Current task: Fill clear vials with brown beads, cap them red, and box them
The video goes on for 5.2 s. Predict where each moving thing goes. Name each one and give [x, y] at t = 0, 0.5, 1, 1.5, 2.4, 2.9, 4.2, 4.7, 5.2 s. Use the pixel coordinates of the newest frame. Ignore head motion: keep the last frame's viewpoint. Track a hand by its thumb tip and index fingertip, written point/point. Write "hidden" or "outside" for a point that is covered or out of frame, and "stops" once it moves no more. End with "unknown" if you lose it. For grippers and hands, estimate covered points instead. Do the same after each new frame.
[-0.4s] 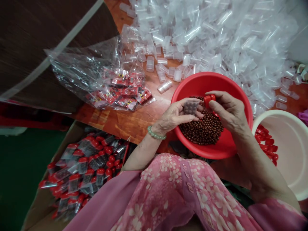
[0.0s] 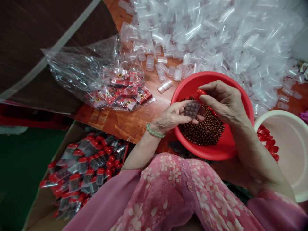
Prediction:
clear plastic vial: [192, 109] [193, 108] [193, 108] [193, 107] [196, 105] [194, 105] [194, 104] [175, 119] [87, 161]
red cap: [202, 93] [196, 96] [197, 95] [198, 94] [200, 96] [198, 96] [198, 97] [176, 113] [91, 154]
left hand: [196, 122]/[202, 108] [198, 118]/[201, 111] [193, 116]/[200, 110] [200, 111]/[198, 107] [198, 108]/[199, 107] [197, 108]/[198, 107] [202, 104]/[200, 107] [186, 121]/[188, 115] [101, 156]/[91, 162]
right hand: [199, 97]/[197, 93] [196, 96]/[196, 95] [197, 95]/[197, 95] [196, 95]/[197, 95] [204, 94]/[201, 93] [199, 95]/[198, 93] [190, 112]/[194, 89] [172, 130]/[171, 112] [207, 101]/[206, 100]

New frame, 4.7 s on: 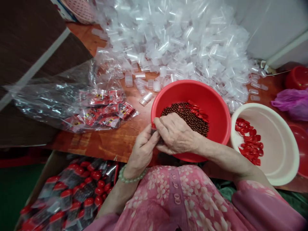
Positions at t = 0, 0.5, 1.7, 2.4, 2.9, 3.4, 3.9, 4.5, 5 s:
clear plastic vial: [154, 130] [69, 194] hidden hidden hidden hidden hidden hidden hidden
red cap: [154, 125] [73, 186] hidden hidden hidden hidden hidden hidden hidden
clear plastic vial: [146, 99] [146, 99] [156, 106] [164, 114] [178, 123] [182, 119] [176, 123] hidden hidden
clear plastic vial: hidden hidden hidden hidden hidden hidden [142, 86] [174, 102] [174, 102]
left hand: [162, 131]/[166, 124] [85, 185]/[73, 194] [153, 111]/[156, 101] [165, 115]/[166, 108] [158, 103]/[162, 93] [147, 82]/[141, 82] [145, 90]/[143, 90] [152, 81]/[153, 78] [136, 72]/[134, 74]
right hand: [153, 142]/[150, 124] [188, 106]/[187, 105] [166, 116]/[159, 100] [171, 111]/[168, 99] [178, 130]/[168, 122] [179, 116]/[179, 117] [177, 128]/[171, 124] [185, 123]/[184, 124] [177, 135]/[171, 135]

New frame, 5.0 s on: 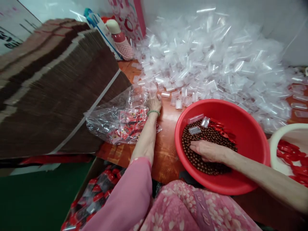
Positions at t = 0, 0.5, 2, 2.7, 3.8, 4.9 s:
clear plastic vial: hidden [198, 150] [201, 146] [201, 143] [197, 142] [197, 143]
right hand: [200, 153]/[194, 153] [200, 159]/[190, 149] [204, 153]/[207, 149] [226, 134]/[222, 130] [204, 143]/[199, 140] [212, 143]/[217, 129]

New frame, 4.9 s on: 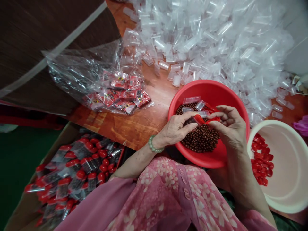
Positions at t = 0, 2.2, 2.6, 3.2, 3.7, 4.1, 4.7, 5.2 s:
clear plastic vial: [191, 121] [84, 147] hidden hidden hidden hidden hidden hidden
red cap: [199, 119] [87, 139] hidden hidden hidden hidden hidden hidden
clear plastic vial: [200, 105] [200, 104] [197, 101] [195, 109] [192, 118] [189, 129] [189, 122] [195, 125]
left hand: [198, 125]/[203, 119] [98, 143]/[89, 127] [95, 142]/[96, 128] [177, 116]/[181, 112] [177, 116]/[182, 114] [184, 129]/[188, 114] [192, 125]/[192, 120] [197, 129]/[198, 121]
right hand: [206, 122]/[214, 110] [197, 104]/[204, 100] [196, 106]/[200, 97] [203, 123]/[201, 124] [187, 135]/[182, 135] [186, 135]/[185, 130] [199, 134]/[193, 127] [199, 132]/[196, 124]

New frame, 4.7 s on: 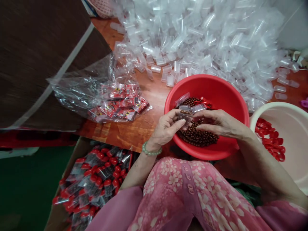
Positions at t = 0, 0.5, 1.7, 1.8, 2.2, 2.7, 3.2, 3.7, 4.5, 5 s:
clear plastic vial: [185, 118] [190, 120] [189, 102] [190, 103] [194, 106] [196, 122] [195, 125] [193, 123] [195, 127] [195, 127]
red cap: hidden hidden hidden hidden [218, 113] [217, 118] [213, 120] [210, 119] [217, 127] [221, 129]
left hand: [188, 121]/[188, 116] [193, 124]/[194, 116] [195, 113]/[195, 100] [194, 114]/[195, 100] [199, 118]/[199, 104] [203, 130]/[203, 121] [203, 133]/[202, 126] [202, 135]/[199, 126] [200, 137]/[204, 126] [200, 141]/[204, 125]
right hand: [196, 128]/[191, 122] [194, 126]/[191, 119] [211, 110]/[212, 107] [215, 110]/[215, 109] [218, 107]/[221, 106] [202, 130]/[200, 118] [197, 130]/[198, 120] [196, 132]/[202, 124] [201, 138]/[211, 132] [202, 135]/[199, 123]

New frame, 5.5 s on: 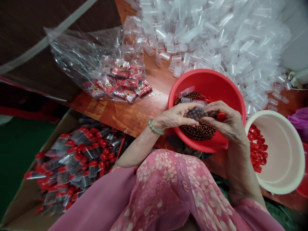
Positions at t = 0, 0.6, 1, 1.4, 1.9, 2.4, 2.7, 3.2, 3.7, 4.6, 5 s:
clear plastic vial: [197, 114] [197, 109] [198, 109] [198, 108] [194, 104] [195, 104] [193, 104] [193, 105] [194, 103] [194, 108] [197, 108]
red cap: [221, 117] [219, 118] [216, 107] [218, 97] [217, 96] [220, 104] [214, 110] [209, 104] [205, 98] [201, 104] [202, 102]
left hand: [201, 127]/[208, 111] [198, 114]/[206, 105] [199, 114]/[207, 106] [203, 115]/[206, 108] [204, 114]/[202, 101] [205, 112]/[203, 104] [203, 110]/[200, 101] [200, 112]/[201, 103] [202, 112]/[202, 106] [199, 111]/[198, 114] [203, 110]/[199, 113]
right hand: [201, 119]/[205, 116] [203, 121]/[206, 117] [215, 107]/[207, 99] [216, 97]/[215, 92] [208, 99]/[217, 92] [211, 106]/[223, 101] [206, 114]/[214, 105] [202, 119]/[197, 106] [204, 102]/[206, 94] [190, 119]/[200, 96] [191, 116]/[202, 95]

